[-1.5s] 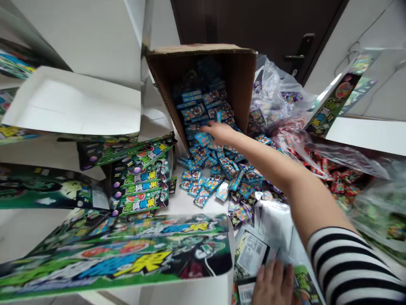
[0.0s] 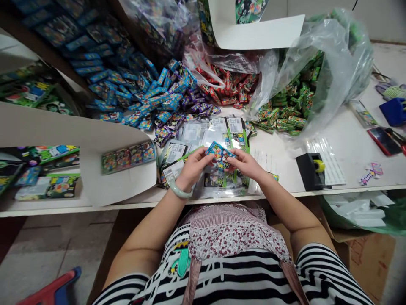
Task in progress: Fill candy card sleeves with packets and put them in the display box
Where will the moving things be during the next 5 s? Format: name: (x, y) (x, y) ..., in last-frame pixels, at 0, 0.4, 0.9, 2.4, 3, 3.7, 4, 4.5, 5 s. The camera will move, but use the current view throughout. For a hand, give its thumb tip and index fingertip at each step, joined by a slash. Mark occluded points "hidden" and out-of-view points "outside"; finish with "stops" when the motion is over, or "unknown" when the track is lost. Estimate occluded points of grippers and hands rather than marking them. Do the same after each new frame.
blue candy packet: (219, 153) (222, 177) (216, 149) (225, 153) (218, 170) hidden hidden hidden hidden
green and black card sleeve: (180, 168) (182, 167) (198, 163) (223, 180) (218, 192) (222, 189) (223, 188) (222, 194) (224, 194)
left hand: (214, 154)/(213, 151) (208, 169)/(205, 157) (201, 179)/(196, 151) (218, 172)/(210, 156) (214, 189)/(208, 169) (215, 169)/(215, 163) (221, 167)/(217, 167) (220, 182)/(220, 178) (220, 182)/(221, 178)
right hand: (226, 159)/(225, 156) (225, 185)/(212, 165) (216, 168)/(206, 144) (228, 161)/(225, 151) (229, 173)/(230, 158) (233, 171)/(235, 168) (226, 167)/(233, 165) (232, 178)/(233, 176) (232, 181)/(235, 180)

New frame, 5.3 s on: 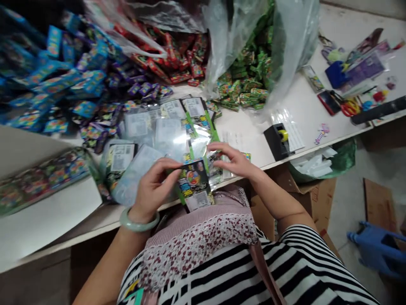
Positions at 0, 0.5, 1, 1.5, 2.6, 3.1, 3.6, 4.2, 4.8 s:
green and black card sleeve: (195, 185) (188, 184) (195, 183) (203, 180) (154, 178) (61, 169) (53, 170) stops
green and black card sleeve: (136, 174) (136, 174) (136, 174) (136, 174) (136, 174) (136, 174) (146, 164) (155, 170) (173, 165)
left hand: (181, 170)/(183, 167) (179, 165)/(177, 163) (185, 164)/(183, 162) (187, 163)/(187, 165) (79, 217)/(63, 195) (68, 179)/(60, 161) (150, 184)/(145, 173) (137, 174)/(149, 172) (168, 176)/(171, 156)
right hand: (216, 159)/(210, 150) (247, 134)/(244, 134) (252, 148)/(253, 149) (190, 161)/(195, 160) (187, 151)/(189, 151) (164, 165)/(159, 164) (165, 156)/(164, 156) (159, 162)/(166, 156) (171, 166)/(171, 167)

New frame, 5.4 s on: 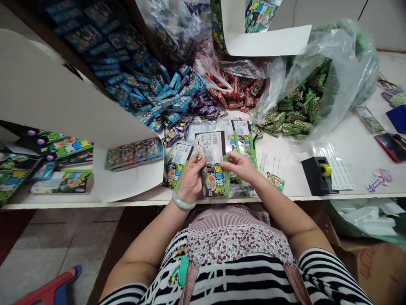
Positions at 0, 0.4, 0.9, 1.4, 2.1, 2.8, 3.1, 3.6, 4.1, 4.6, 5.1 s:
green and black card sleeve: (212, 164) (222, 182) (220, 193) (219, 193) (221, 194) (217, 189) stops
left hand: (206, 157)/(207, 152) (216, 171)/(206, 150) (207, 169)/(207, 169) (213, 172)/(209, 170) (214, 177)/(214, 172) (209, 169)/(208, 169) (211, 169)/(209, 167) (212, 170)/(210, 167) (211, 170)/(209, 167) (210, 170)/(208, 167) (213, 169)/(212, 167)
right hand: (216, 167)/(223, 165) (230, 183)/(231, 168) (231, 174)/(230, 171) (224, 173)/(228, 173) (226, 174)/(225, 169) (285, 159)/(281, 155) (280, 160)/(278, 156) (279, 161)/(278, 157) (279, 159)/(279, 158) (280, 159)/(279, 158) (286, 160)/(287, 162)

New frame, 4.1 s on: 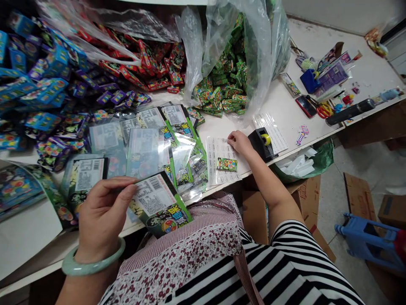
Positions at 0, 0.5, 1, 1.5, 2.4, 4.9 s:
green and black card sleeve: (160, 204) (160, 204) (160, 204) (153, 213) (157, 205) hidden
left hand: (137, 186)/(130, 185) (135, 188)/(129, 185) (139, 185)/(136, 184) (132, 189)/(136, 191) (140, 189)/(140, 178) unknown
right hand: (229, 141)/(228, 141) (229, 141)/(228, 141) (232, 142)/(234, 144) (138, 179)/(149, 179) (159, 164)/(156, 164) (153, 173)/(147, 153)

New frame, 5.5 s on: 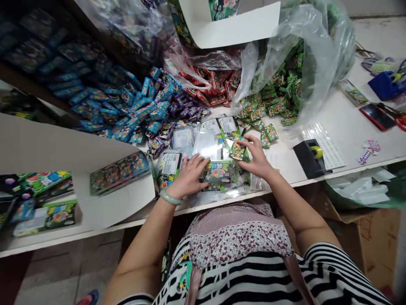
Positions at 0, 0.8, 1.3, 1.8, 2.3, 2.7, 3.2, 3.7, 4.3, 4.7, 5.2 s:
green and black card sleeve: (216, 171) (212, 172) (214, 173) (197, 168) (187, 165) (191, 167) (188, 169) (188, 169) (203, 168) (210, 170) (192, 169)
green candy packet: (239, 148) (236, 170) (231, 168) hidden hidden hidden hidden hidden hidden hidden hidden
red candy packet: hidden hidden hidden hidden hidden (216, 111) (225, 125) (231, 151) (228, 153) (223, 165) hidden
left hand: (207, 183)/(208, 158) (208, 188)/(203, 160) (213, 188)/(205, 161) (199, 182)/(183, 156) (190, 178)/(174, 153) (194, 181)/(179, 156) (192, 184)/(176, 158) (195, 186)/(179, 160) (203, 187)/(191, 158) (209, 188)/(197, 160) (196, 186)/(176, 160)
right hand: (238, 163)/(235, 145) (246, 180)/(229, 168) (232, 180)/(225, 163) (207, 100)/(210, 91) (215, 104)/(215, 86) (218, 119)/(216, 110) (224, 120)/(222, 114) (232, 160)/(228, 149) (231, 169)/(223, 146) (224, 182)/(213, 151) (202, 125)/(200, 124)

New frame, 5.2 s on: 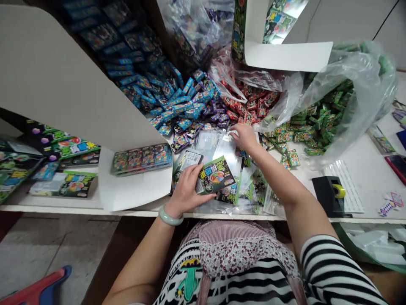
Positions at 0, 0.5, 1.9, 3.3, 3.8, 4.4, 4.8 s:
green and black card sleeve: (216, 175) (202, 173) (227, 181) (211, 176) (200, 176) (212, 174) (217, 177)
purple candy packet: (228, 136) (228, 128) (251, 180) hidden hidden hidden hidden
blue candy packet: hidden hidden hidden hidden (215, 127) (246, 164) (251, 162)
left hand: (214, 192)/(205, 163) (206, 189)/(193, 160) (222, 198)/(220, 167) (213, 195)/(199, 164) (203, 193)/(188, 163) (216, 191)/(205, 163) (217, 195)/(209, 166)
right hand: (232, 134)/(229, 132) (235, 134)/(230, 134) (252, 195)/(247, 172) (206, 122)/(201, 115) (216, 128)/(215, 129) (244, 165)/(249, 150) (249, 175)/(248, 153)

